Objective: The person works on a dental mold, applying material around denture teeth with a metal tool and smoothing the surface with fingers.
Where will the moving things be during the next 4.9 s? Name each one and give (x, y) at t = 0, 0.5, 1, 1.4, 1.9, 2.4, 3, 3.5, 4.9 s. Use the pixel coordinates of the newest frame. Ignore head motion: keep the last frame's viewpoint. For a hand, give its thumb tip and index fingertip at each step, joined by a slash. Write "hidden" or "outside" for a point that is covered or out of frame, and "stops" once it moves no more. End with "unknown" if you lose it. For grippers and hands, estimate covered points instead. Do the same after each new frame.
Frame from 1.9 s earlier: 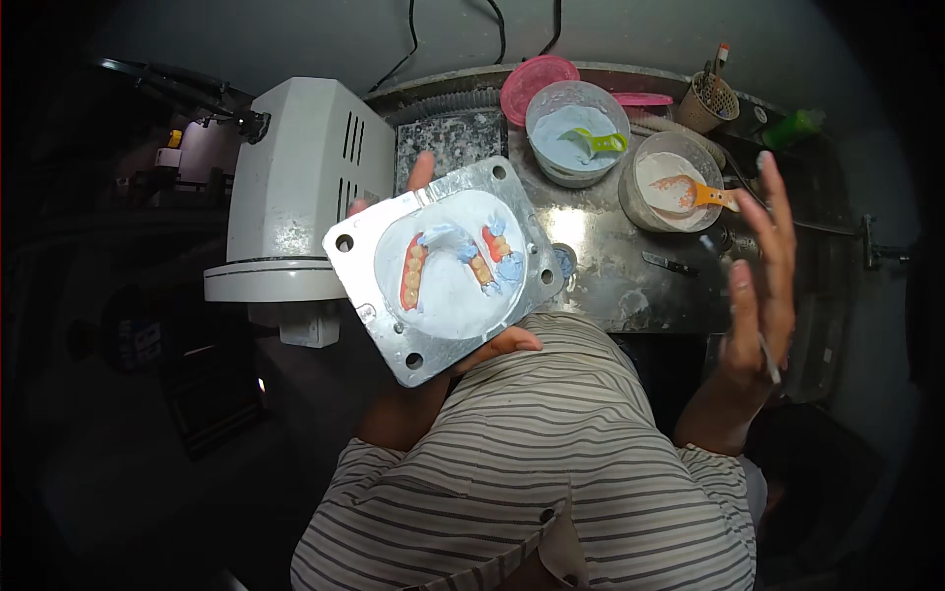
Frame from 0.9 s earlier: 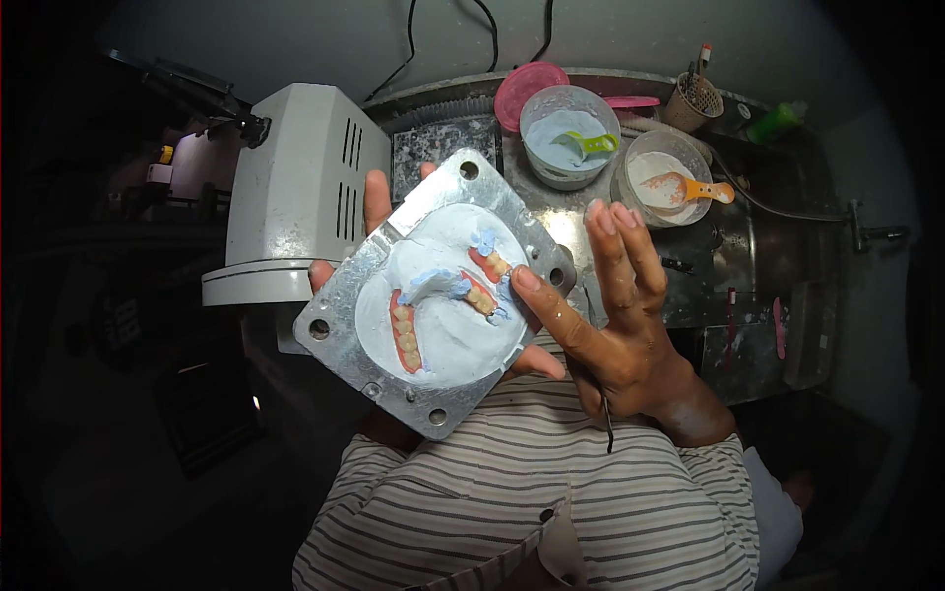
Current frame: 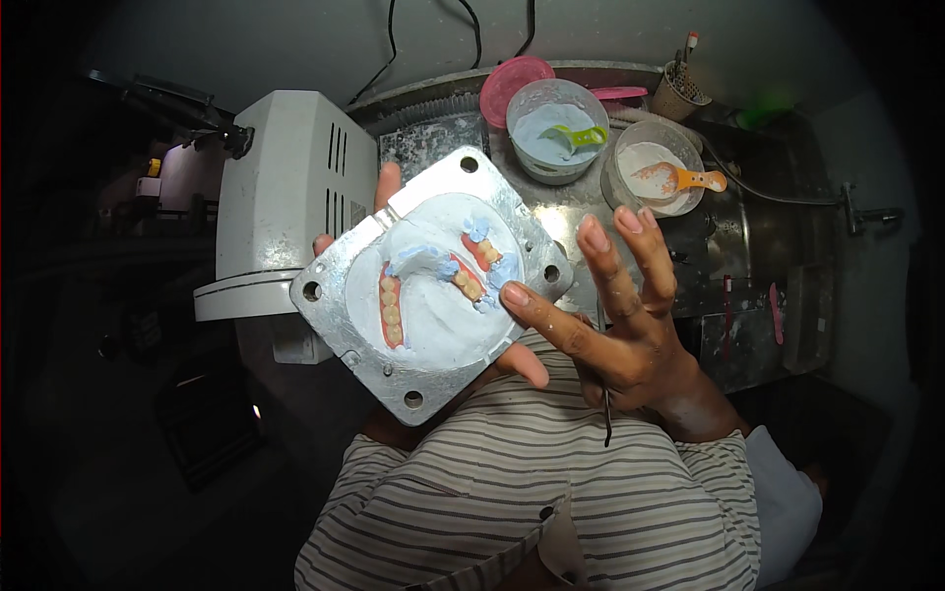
square metal denture flask with plaster and teeth: (433, 288) (434, 284) (458, 254) (471, 261) (475, 266) (475, 268) (480, 269) (473, 265) (433, 303)
thin double-ended metal spatula: (604, 369) (600, 365) (644, 367) (631, 352) (629, 343) (637, 373) (629, 371) (619, 371) (622, 356)
right hand: (565, 324)/(517, 295) (566, 332)/(521, 252) (592, 320)/(544, 277) (596, 325)/(532, 287) (598, 333)/(531, 297) (590, 341)/(532, 307) (571, 378)/(519, 321) (561, 363)/(517, 295) (580, 327)/(532, 267)

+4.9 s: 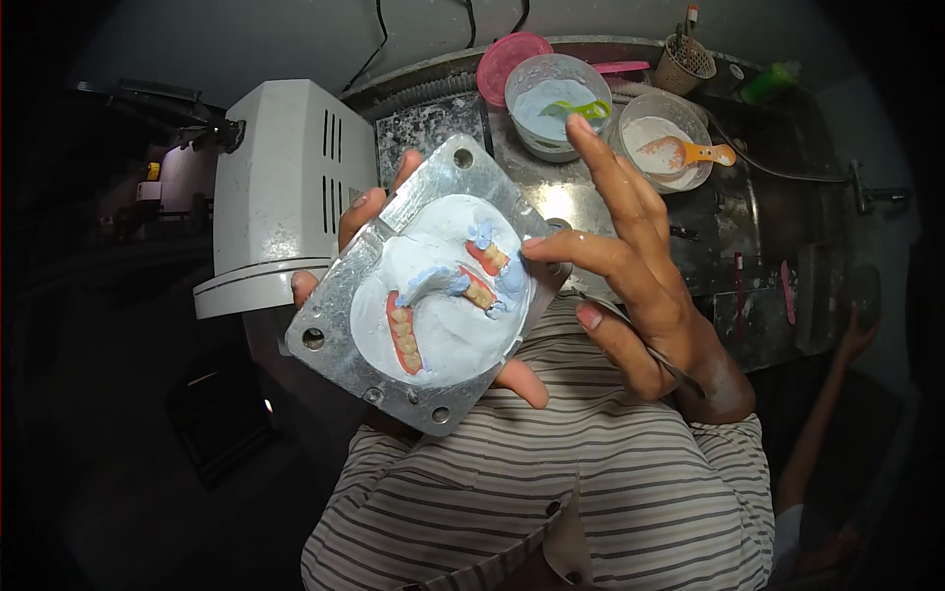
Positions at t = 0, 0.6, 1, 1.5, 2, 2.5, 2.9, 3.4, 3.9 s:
square metal denture flask with plaster and teeth: (434, 287) (435, 287) (428, 273) (433, 268) (442, 253) (464, 248) (462, 247) (460, 239) (455, 235)
thin double-ended metal spatula: (639, 338) (633, 351) (603, 361) (609, 356) (627, 359) (639, 337) (639, 349) (651, 374) hidden
left hand: (411, 444)/(347, 224) (465, 434)/(327, 241) (269, 367)/(356, 176) (271, 369)/(337, 194) (315, 342)/(392, 165) (335, 351)/(437, 171) (349, 372)/(451, 179) (327, 345)/(432, 175) (359, 359)/(426, 185)
right hand: (593, 308)/(539, 244) (586, 330)/(526, 246) (564, 337)/(516, 232) (568, 334)/(512, 235) (593, 328)/(523, 268) (601, 320)/(534, 272) (595, 330)/(530, 289) (590, 346)/(519, 300) (577, 343)/(508, 280)

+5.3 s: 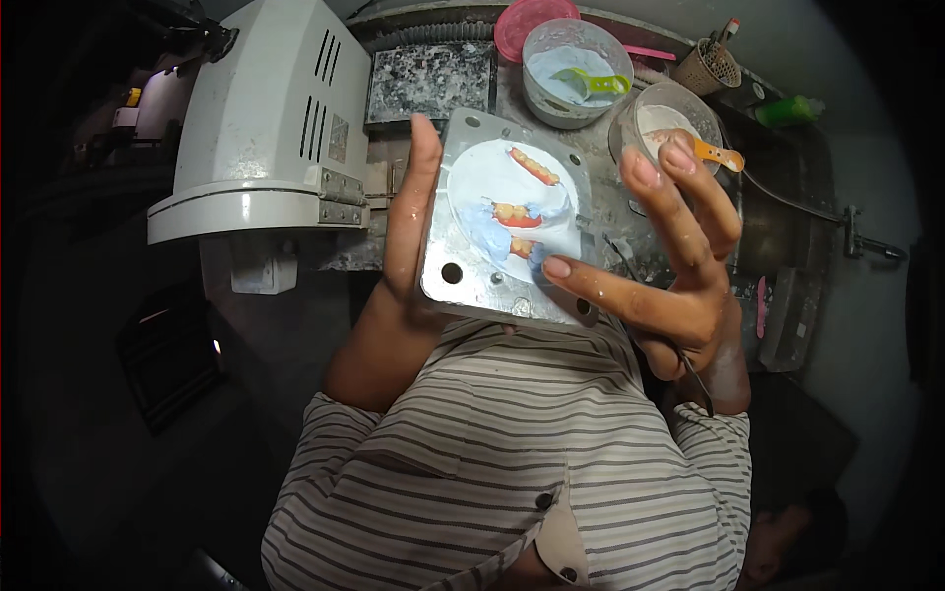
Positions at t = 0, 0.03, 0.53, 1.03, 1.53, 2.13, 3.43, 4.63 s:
square metal denture flask with plaster and teeth: (511, 216) (511, 218) (516, 239) (519, 234) (494, 198) (507, 213) (509, 221) (528, 219)
thin double-ended metal spatula: (661, 321) (659, 321) (667, 331) (731, 297) (701, 253) (656, 261) (644, 269) (590, 277)
left hand: (403, 124)/(538, 134) (407, 125)/(542, 136) (435, 133)/(553, 152) (457, 135)/(577, 159) (437, 143)/(520, 120) (385, 154)/(502, 108) (395, 152)/(521, 119) (431, 181)/(536, 162)
right hand: (631, 354)/(566, 257) (622, 353)/(565, 260) (582, 328)/(556, 293) (770, 289)/(697, 218) (802, 277)/(697, 243) (637, 265)/(625, 236) (615, 268)/(607, 250) (571, 301)/(570, 269)

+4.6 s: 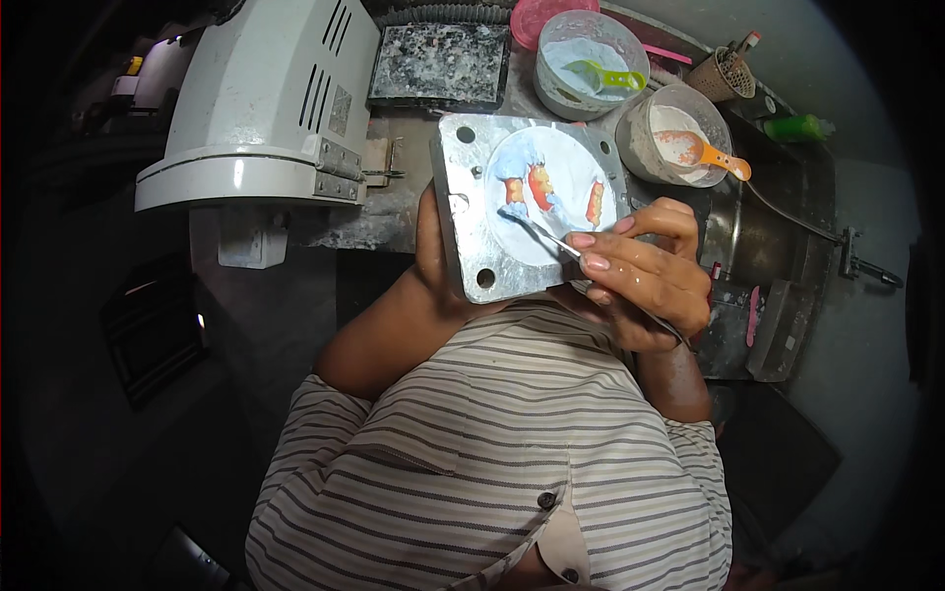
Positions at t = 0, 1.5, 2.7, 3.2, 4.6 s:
square metal denture flask with plaster and teeth: (534, 204) (397, 176) (486, 185) (505, 194) (506, 193)
thin double-ended metal spatula: (598, 269) (586, 195) (602, 216) (568, 254) (559, 262)
left hand: (435, 157)/(548, 146) (326, 148)/(415, 119) (402, 148)/(496, 124) (433, 156)/(515, 144) (426, 155)/(508, 141)
right hand: (575, 293)/(579, 259) (570, 192)/(568, 190) (601, 240)/(595, 214) (552, 288)/(542, 250) (537, 287)/(527, 258)

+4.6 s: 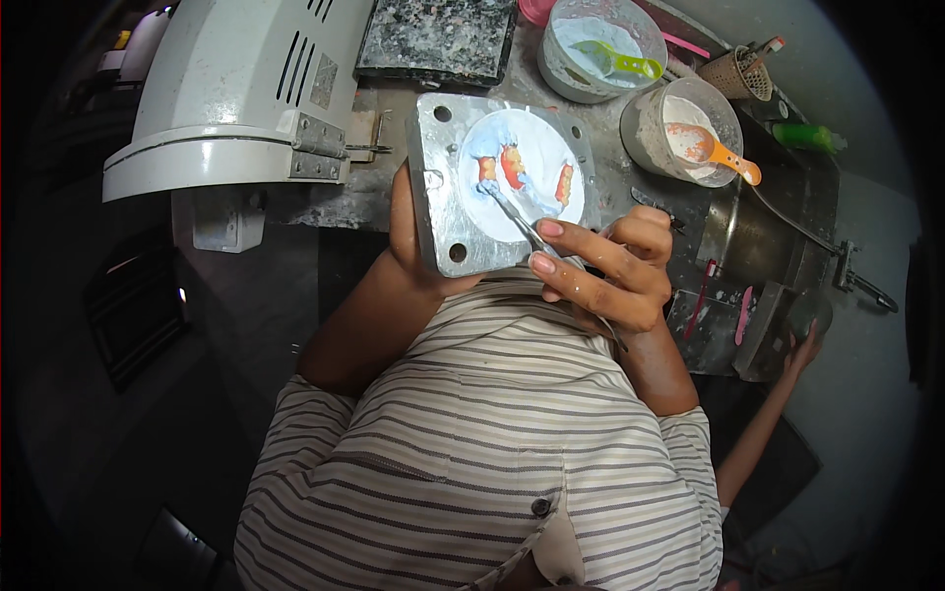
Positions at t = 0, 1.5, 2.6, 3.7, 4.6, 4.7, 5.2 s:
square metal denture flask with plaster and teeth: (506, 182) (519, 196) (534, 204) (545, 252) (531, 253) stops
thin double-ended metal spatula: (563, 266) (621, 261) (594, 279) (696, 273) (728, 238) (729, 235) (723, 246)
left hand: (418, 135)/(513, 125) (435, 106)/(559, 123) (457, 116)/(560, 143) (466, 137)/(586, 182) (474, 166)/(558, 194) (475, 163)/(559, 183) unknown
right hand: (536, 291)/(529, 260) (607, 306)/(597, 246) (553, 283)/(535, 221) (651, 235)/(642, 183) (727, 248)/(714, 219) (725, 244)/(711, 218) (721, 263)/(700, 222)

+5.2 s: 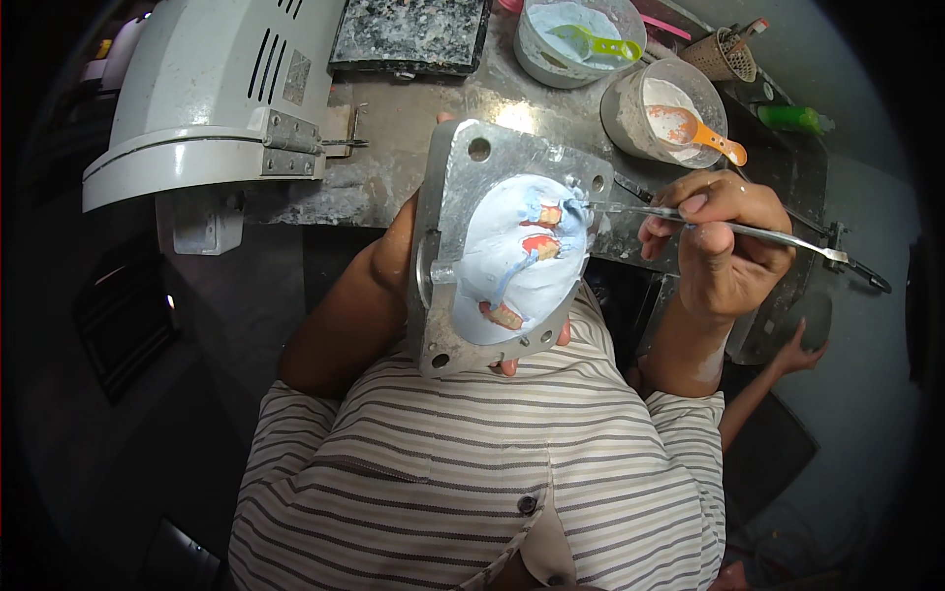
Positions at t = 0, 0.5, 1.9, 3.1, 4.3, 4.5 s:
square metal denture flask with plaster and teeth: (513, 246) (513, 249) (499, 248) (499, 217) stops
thin double-ended metal spatula: (709, 223) (711, 226) (674, 223) (720, 257) (665, 265) (672, 267)
right hand: (708, 241)/(684, 199) (699, 237)/(683, 204) (631, 281)/(602, 158) (735, 309)/(685, 219) (637, 294)/(625, 233) (643, 293)/(630, 232)

